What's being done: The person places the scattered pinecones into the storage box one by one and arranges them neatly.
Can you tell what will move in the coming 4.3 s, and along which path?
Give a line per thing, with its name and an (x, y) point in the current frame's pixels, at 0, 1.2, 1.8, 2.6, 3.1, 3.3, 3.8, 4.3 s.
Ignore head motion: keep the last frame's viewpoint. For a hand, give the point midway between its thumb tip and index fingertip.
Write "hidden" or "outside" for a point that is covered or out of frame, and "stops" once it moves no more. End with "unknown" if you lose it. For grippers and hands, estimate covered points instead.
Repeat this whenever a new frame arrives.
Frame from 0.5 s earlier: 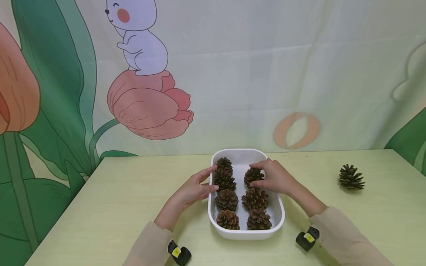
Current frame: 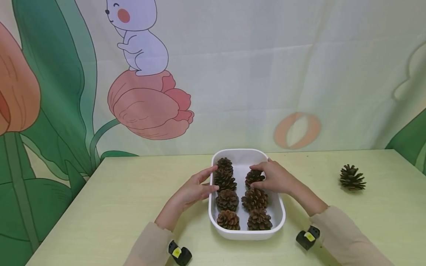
right hand: (248, 173) (260, 162) (285, 158) (319, 158) (333, 159) (336, 161) (335, 166) (332, 167)

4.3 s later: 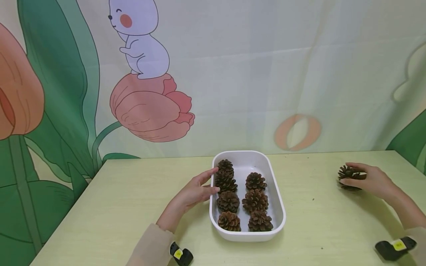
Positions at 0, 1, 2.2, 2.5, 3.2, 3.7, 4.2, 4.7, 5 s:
dark brown pinecone: (351, 177) (338, 171) (294, 157) (281, 155) (261, 155) (256, 156) (254, 161) stops
right hand: (333, 168) (321, 162) (282, 150) (271, 150) (254, 149) (251, 150) (248, 155) stops

